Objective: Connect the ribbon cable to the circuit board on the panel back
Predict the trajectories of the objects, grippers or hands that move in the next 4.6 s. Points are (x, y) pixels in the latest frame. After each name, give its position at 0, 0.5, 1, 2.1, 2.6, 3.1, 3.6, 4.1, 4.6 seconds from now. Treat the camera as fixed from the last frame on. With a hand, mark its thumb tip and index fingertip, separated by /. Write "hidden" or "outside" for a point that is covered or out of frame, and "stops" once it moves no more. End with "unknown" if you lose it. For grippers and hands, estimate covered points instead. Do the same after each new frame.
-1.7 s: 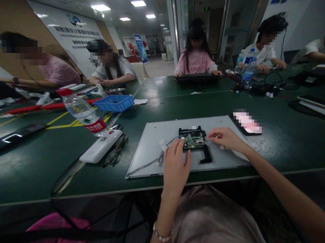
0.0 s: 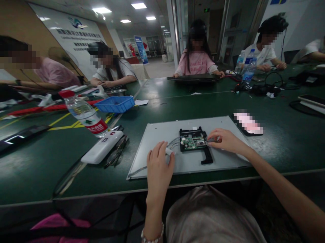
long white tape strip: (168, 151) (164, 142) (160, 141) stops
small white tape piece: (207, 141) (211, 137) (223, 130) (217, 137) stops
small white tape piece: (195, 128) (195, 128) (195, 128) (195, 128) (196, 127) (210, 128) stops
left hand: (172, 154)/(169, 144) (166, 149)/(169, 147) (160, 148)/(163, 146) (196, 155)/(194, 143) stops
right hand: (210, 144)/(208, 142) (215, 137)/(214, 138) (222, 131)/(221, 127) (205, 131)/(202, 128) (198, 126)/(197, 128) (215, 131)/(212, 129) (219, 138)/(217, 132) (221, 134)/(218, 135) (212, 129)/(211, 131)

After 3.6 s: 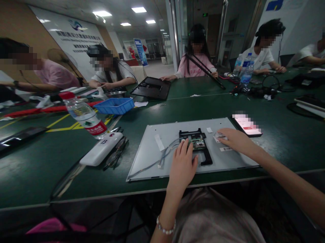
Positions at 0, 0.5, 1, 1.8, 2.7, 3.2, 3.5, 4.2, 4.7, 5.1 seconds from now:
small white tape piece: (216, 138) (216, 138) (216, 138) (216, 138) (216, 138) (217, 138) (216, 138) (213, 138) (210, 142) (208, 144)
small white tape piece: (209, 130) (209, 130) (208, 129) (183, 131) stops
right hand: (219, 139)/(216, 134) (220, 136)/(218, 136) (211, 130)/(211, 132) (185, 131)/(187, 132) (221, 136)/(217, 132) (219, 137)/(215, 134) (218, 138)/(217, 137) (214, 138)/(211, 139) (211, 141)/(210, 142) (210, 143)/(207, 143)

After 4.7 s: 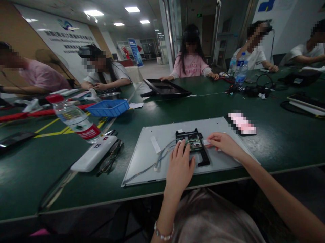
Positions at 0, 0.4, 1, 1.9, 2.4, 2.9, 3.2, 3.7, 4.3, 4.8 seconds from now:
long white tape strip: (155, 144) (155, 144) (155, 144) (156, 144) (163, 153) (167, 155) (166, 156) stops
left hand: (193, 157)/(191, 145) (193, 158)/(191, 145) (193, 158)/(190, 144) (157, 152)/(159, 151) (167, 162)/(169, 160) (164, 161)/(167, 151) (164, 161)/(167, 151) (165, 158)/(164, 148) (165, 160)/(164, 150) (165, 162)/(166, 154)
right hand: (208, 142)/(206, 143) (207, 144)/(204, 144) (206, 145)/(204, 144) (211, 140)/(207, 142) (193, 152)/(187, 151) (171, 169)/(165, 165) (171, 171)/(165, 166) (171, 173)/(165, 167) (173, 172)/(167, 171) (173, 172)/(168, 172)

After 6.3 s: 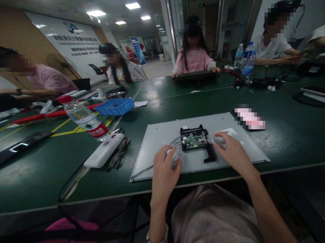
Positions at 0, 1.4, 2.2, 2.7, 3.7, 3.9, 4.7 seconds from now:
long white tape strip: (174, 156) (153, 134) hidden hidden (156, 138) (156, 138) hidden
small white tape piece: (210, 141) (222, 135) hidden hidden hidden hidden hidden
small white tape piece: (185, 127) (185, 127) (182, 124) (185, 126) (193, 122) (193, 120) (208, 120)
left hand: (179, 159)/(178, 149) (156, 136)/(159, 133) (184, 126)/(184, 124) (187, 130)/(188, 127) (191, 124)/(193, 124) (191, 122)/(192, 122) (186, 125)/(187, 125)
right hand: (216, 144)/(213, 137) (226, 141)/(222, 131) (206, 124)/(202, 123) (206, 123)/(202, 122) (196, 125)/(191, 122) (196, 123)/(193, 123) (203, 119)/(200, 120)

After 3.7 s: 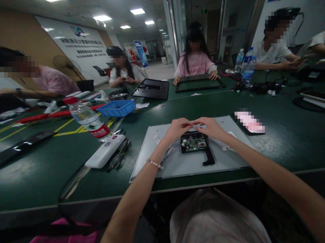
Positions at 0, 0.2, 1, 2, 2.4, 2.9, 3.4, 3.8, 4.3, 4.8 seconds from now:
small white tape piece: (193, 125) (194, 123) (208, 123) (205, 125) (205, 125) (205, 125) (206, 124) (197, 129) stops
left hand: (192, 126)/(193, 127) (191, 125)/(192, 125) (186, 127)/(188, 127) (183, 132)/(185, 133) (183, 132)/(184, 132) (184, 132)/(184, 132) (183, 132)/(184, 132) (182, 133)/(184, 132) (183, 133)/(184, 132) (189, 128)/(192, 127)
right hand: (196, 128)/(191, 125) (197, 126)/(193, 126) (203, 122)/(200, 123) (230, 139)/(220, 135) (230, 138)/(224, 138) (216, 126)/(214, 124) (206, 125)/(204, 126) (199, 130)/(198, 132) (201, 127)/(198, 127) (225, 132)/(221, 130)

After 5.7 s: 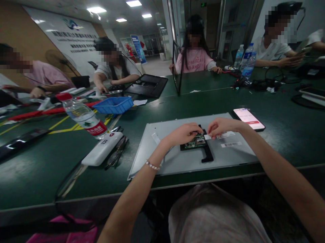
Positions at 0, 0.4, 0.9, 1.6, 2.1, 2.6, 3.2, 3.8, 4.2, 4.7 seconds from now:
long white tape strip: (156, 138) (156, 138) (156, 138) (160, 143) (170, 146) (169, 146) (170, 148) (171, 147) (168, 147) (165, 137)
left hand: (196, 134)/(205, 135) (198, 138)/(209, 141) (193, 131)/(203, 130) (156, 138)/(158, 138) (164, 139)/(165, 139) (168, 135)/(168, 136) (168, 148)/(165, 147) (166, 144)/(162, 145) (166, 142)/(166, 141) (162, 131)/(162, 132)
right hand: (211, 136)/(209, 137) (210, 138)/(208, 139) (210, 139)/(209, 138) (203, 131)/(203, 133) (195, 132)/(191, 132) (182, 167)/(173, 155) (181, 171)/(173, 158) (182, 170)/(175, 160) (181, 166)/(176, 161) (206, 126)/(202, 127)

